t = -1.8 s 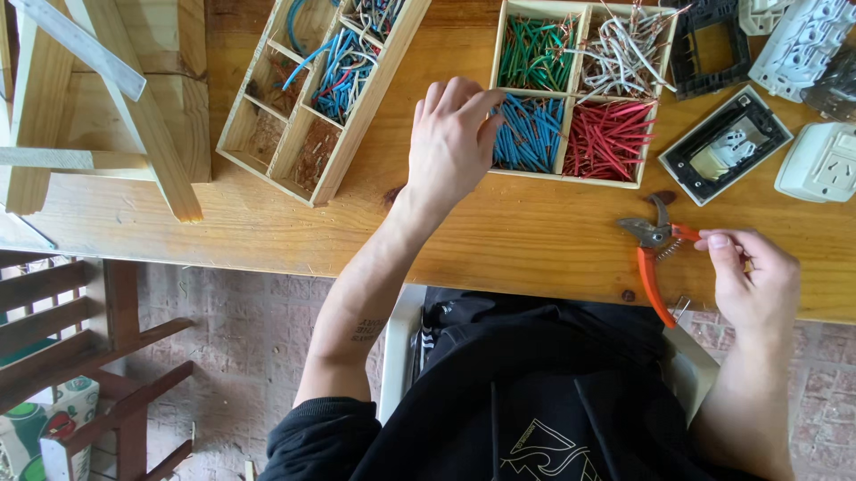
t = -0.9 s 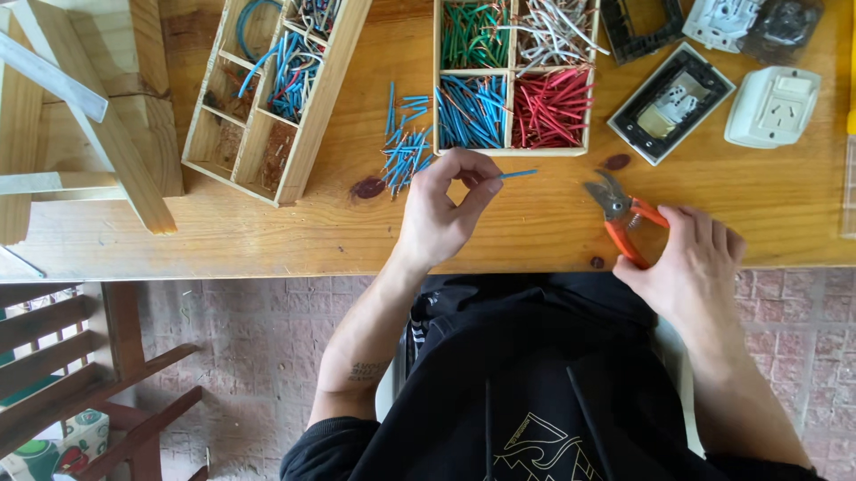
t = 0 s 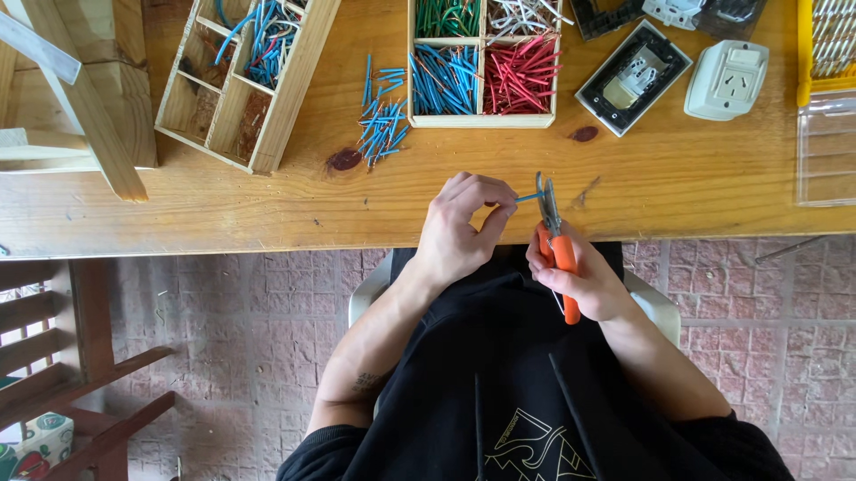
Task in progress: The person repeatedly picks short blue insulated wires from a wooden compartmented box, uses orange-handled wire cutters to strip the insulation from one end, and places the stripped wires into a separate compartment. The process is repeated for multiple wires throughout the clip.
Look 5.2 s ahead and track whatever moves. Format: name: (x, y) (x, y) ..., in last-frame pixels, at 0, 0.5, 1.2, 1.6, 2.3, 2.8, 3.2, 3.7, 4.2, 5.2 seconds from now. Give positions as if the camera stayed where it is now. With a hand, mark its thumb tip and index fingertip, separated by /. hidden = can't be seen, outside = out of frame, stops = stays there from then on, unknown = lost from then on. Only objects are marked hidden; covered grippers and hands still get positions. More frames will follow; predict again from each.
short blue wire: (523, 199) (529, 199) (524, 193) (526, 197) (526, 190) (524, 182) (528, 190) stops
left hand: (512, 204)/(512, 204) (514, 189)/(525, 193) (521, 193)/(520, 196) (525, 199)/(513, 212) (522, 190)/(518, 192) (521, 185)/(516, 196) (528, 192)/(522, 194) (526, 197)/(523, 198) (525, 195)/(518, 199) (523, 185)/(518, 185)
right hand: (539, 275)/(534, 248) (532, 271)/(533, 255) (526, 270)/(532, 258) (532, 272)/(541, 266) (527, 268)/(538, 263) (525, 268)/(528, 257) (527, 269)/(521, 244) (537, 259)/(520, 225) (534, 256)/(517, 228) (531, 251)/(521, 240)

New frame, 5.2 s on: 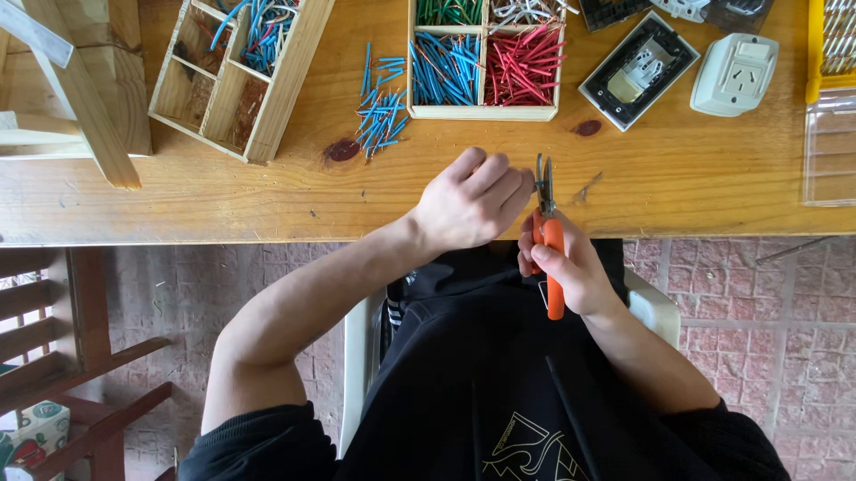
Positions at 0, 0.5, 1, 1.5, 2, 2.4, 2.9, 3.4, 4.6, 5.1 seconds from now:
orange-handled cutters: (548, 227) (549, 228) (548, 229) (551, 229) (551, 230) (546, 231) (590, 183) stops
short blue wire: (535, 186) (535, 181) (535, 174) (537, 172) (535, 176) (530, 173) (519, 152) (517, 175) (510, 206) (482, 204)
left hand: (526, 181)/(521, 181) (534, 182)/(525, 179) (527, 175)/(527, 187) (530, 173)/(522, 182) (526, 176)/(521, 182) (522, 155)/(518, 188) (507, 151)/(507, 155) (511, 174)/(511, 173) (504, 205)/(502, 207) (475, 203)/(483, 211)
right hand: (533, 249)/(522, 238) (530, 250)/(525, 232) (530, 256)/(525, 235) (532, 256)/(526, 238) (532, 257)/(525, 243) (528, 259)/(526, 241) (557, 201)/(603, 152) (548, 181)/(566, 164) (522, 204)/(514, 202) (503, 200)/(498, 197)

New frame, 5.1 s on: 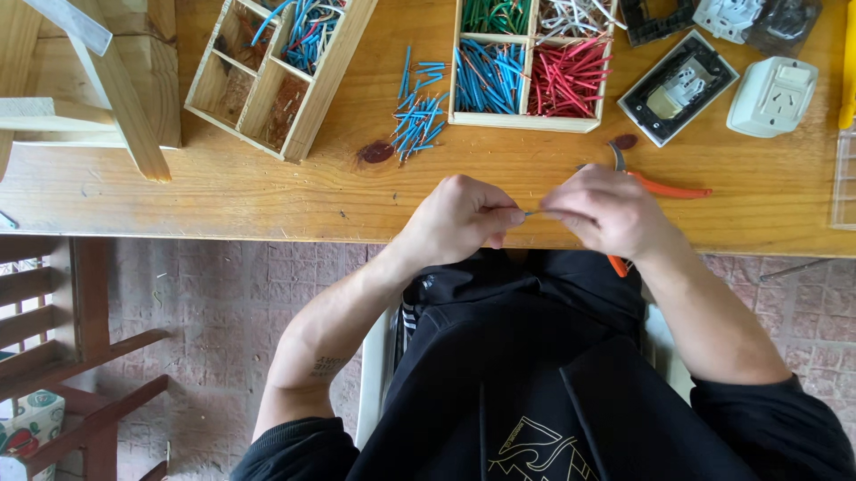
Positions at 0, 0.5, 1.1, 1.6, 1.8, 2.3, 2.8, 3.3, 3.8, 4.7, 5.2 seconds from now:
short blue wire: (522, 214) (498, 204) (473, 186) (514, 191) (527, 189) (528, 190) hidden hidden hidden hidden hidden
left hand: (516, 213)/(521, 221) (497, 205)/(493, 214) (471, 185)/(471, 183) (502, 191)/(504, 194) (510, 190)/(520, 196) (521, 188)/(499, 186) (449, 139)/(436, 135) (465, 88)/(465, 65) (472, 71)/(476, 85) (412, 85)/(409, 77) (440, 88)/(443, 64)
right hand: (543, 211)/(539, 208) (412, 87)/(414, 86) (482, 151)/(489, 136) (524, 194)/(547, 189) (530, 194)/(563, 191) (540, 181)/(567, 211) (579, 180)/(592, 185) (667, 187)/(683, 184) stops

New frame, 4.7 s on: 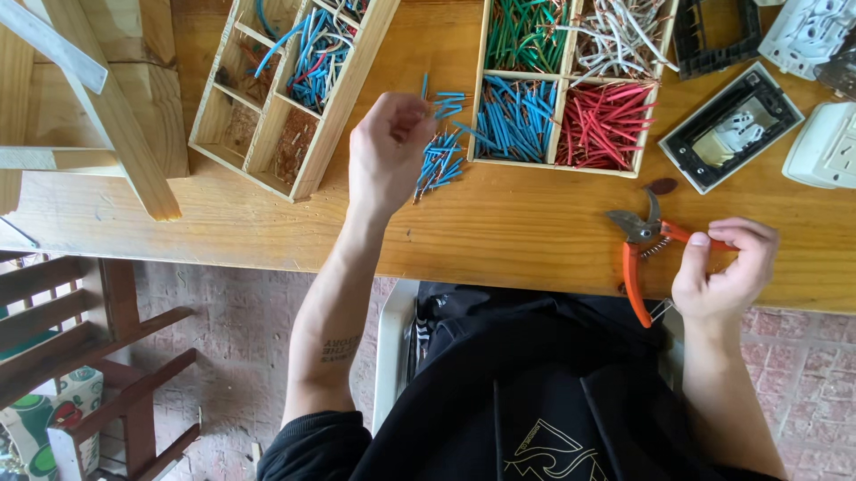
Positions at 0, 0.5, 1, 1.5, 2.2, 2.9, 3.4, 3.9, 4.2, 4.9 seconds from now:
short blue wire: (475, 136) (475, 136) (465, 145) (492, 196) (551, 286) (555, 289) (554, 292) (563, 290) (564, 292) (581, 293)
left hand: (431, 122)/(427, 113) (462, 129)/(466, 104) (449, 142)/(450, 140) (484, 205)/(478, 195) (554, 304)/(547, 297) (540, 297)/(533, 289) (539, 302)/(532, 294) (546, 299)/(539, 293) (545, 298)/(539, 294) (582, 311)/(575, 309)
right hand: (708, 234)/(719, 238) (707, 235)/(727, 236) (707, 235)/(724, 237) (627, 280)/(705, 223) (581, 298)/(581, 290) (589, 307)/(582, 303) (613, 311)/(584, 294) (584, 305)/(595, 298) (599, 307)/(597, 304) (606, 293)/(600, 293)

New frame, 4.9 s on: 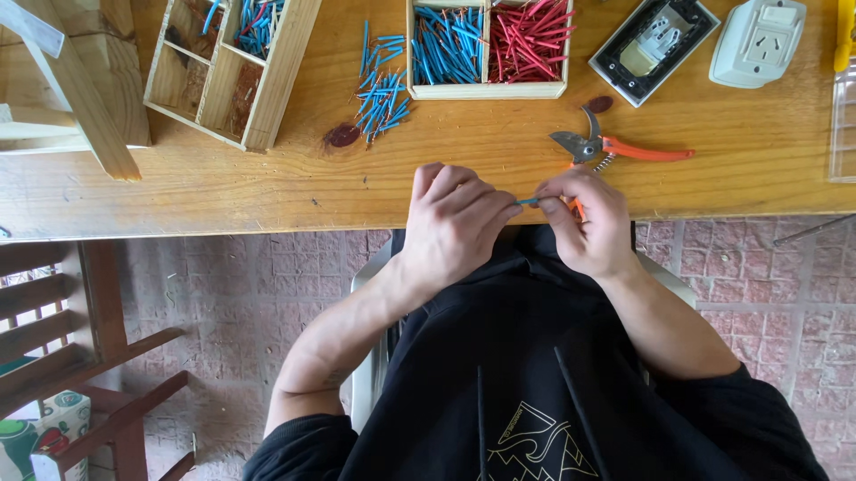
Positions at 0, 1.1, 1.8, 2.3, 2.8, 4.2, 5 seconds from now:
orange-handled cutters: (599, 158) (599, 158) (599, 158) (599, 158) (599, 158) (599, 158) (617, 163)
short blue wire: (523, 202) (521, 204) (526, 210) (535, 195) (536, 191) (544, 196) (503, 165)
left hand: (515, 201)/(510, 202) (516, 207)/(510, 205) (521, 213)/(512, 211) (515, 198)/(512, 207) (515, 191)/(513, 198) (523, 180)/(523, 197) (498, 173)/(497, 161)
right hand: (544, 194)/(540, 198) (543, 198)/(536, 199) (534, 206)/(535, 206) (548, 188)/(540, 196) (558, 181)/(539, 188) (573, 189)/(565, 214) (591, 200)/(640, 157)

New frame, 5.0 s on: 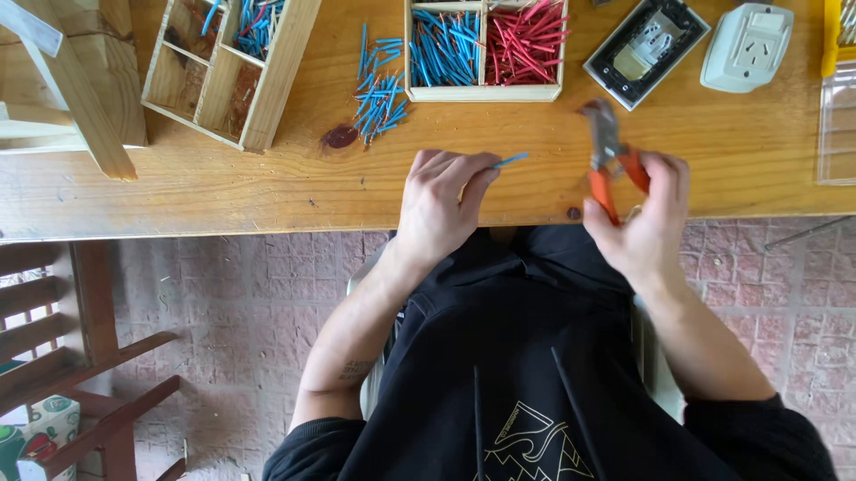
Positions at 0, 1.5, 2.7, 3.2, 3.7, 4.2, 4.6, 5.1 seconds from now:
orange-handled cutters: (613, 163) (540, 216) (546, 223) (546, 226) (545, 223) (553, 222) (552, 232) (551, 231)
short blue wire: (502, 163) (522, 172) (533, 175) (530, 176) (530, 173) (539, 168) stops
left hand: (496, 171)/(495, 158) (511, 176)/(512, 172) (512, 178)/(523, 173) (522, 177)/(515, 181) (503, 175)/(516, 172) (514, 167)/(526, 167) (525, 180)/(537, 187) (527, 164)/(522, 188)
right hand: (587, 199)/(635, 156) (534, 243)/(523, 208) (542, 248)/(530, 222) (541, 256)/(531, 229) (541, 251)/(529, 226) (548, 250)/(536, 226) (547, 262)/(537, 230) (544, 261)/(534, 231)

